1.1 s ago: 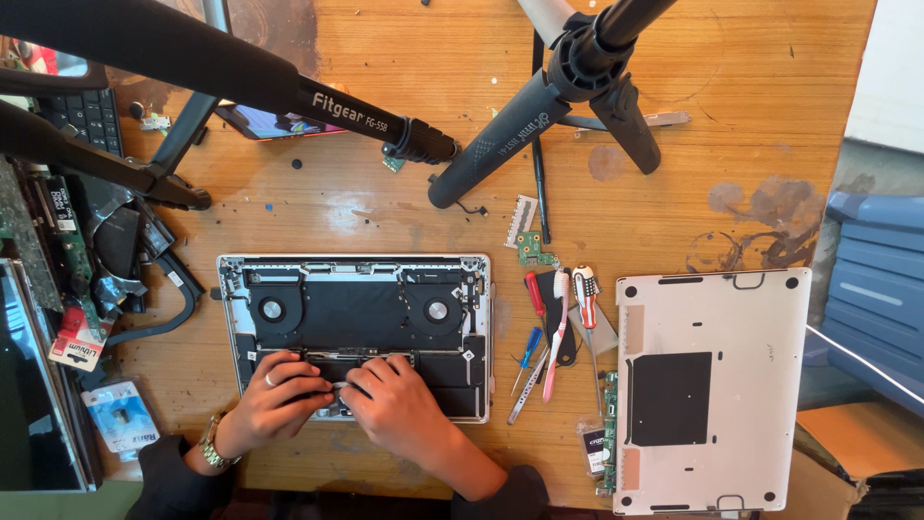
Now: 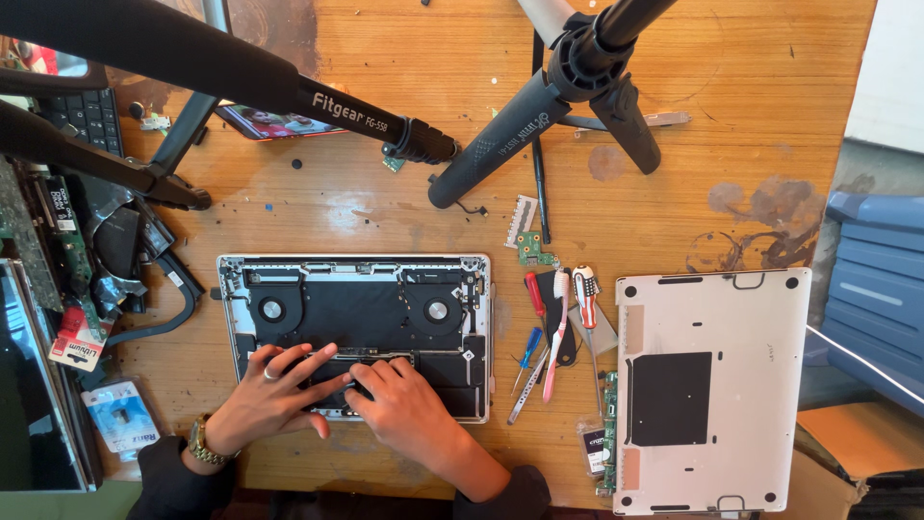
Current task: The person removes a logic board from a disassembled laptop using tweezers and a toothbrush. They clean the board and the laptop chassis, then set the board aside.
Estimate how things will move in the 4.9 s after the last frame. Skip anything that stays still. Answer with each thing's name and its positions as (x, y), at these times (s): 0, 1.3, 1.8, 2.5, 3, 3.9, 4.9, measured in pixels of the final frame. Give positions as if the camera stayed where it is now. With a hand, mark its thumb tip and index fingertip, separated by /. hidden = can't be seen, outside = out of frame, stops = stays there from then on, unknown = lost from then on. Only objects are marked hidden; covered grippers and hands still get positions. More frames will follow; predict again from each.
pink and white toothbrush: (557, 335) (557, 335) (557, 330) (418, 360) (401, 370) (390, 368) (389, 374)
left hand: (332, 435)/(345, 378) (336, 402)/(333, 383) (338, 416)/(333, 385) (328, 402)/(333, 394) (332, 407)/(337, 398) stops
right hand: (363, 405)/(352, 392) (386, 402)/(374, 384) (547, 335)/(566, 334) (422, 366)/(421, 351) (391, 380)/(387, 368) (387, 380)/(382, 366) (377, 387)/(374, 374)

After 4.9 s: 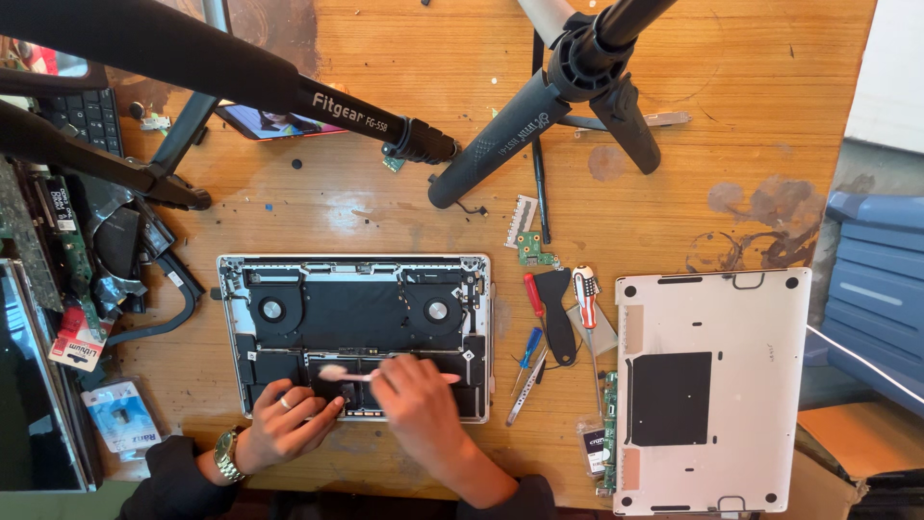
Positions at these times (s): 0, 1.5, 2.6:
pink and white toothbrush: (390, 376) (562, 330) (562, 330)
metal tweezers: (528, 387) hidden (504, 320)
right hand: (379, 388)/(375, 375) (493, 350)/(496, 341) (503, 341)/(515, 328)

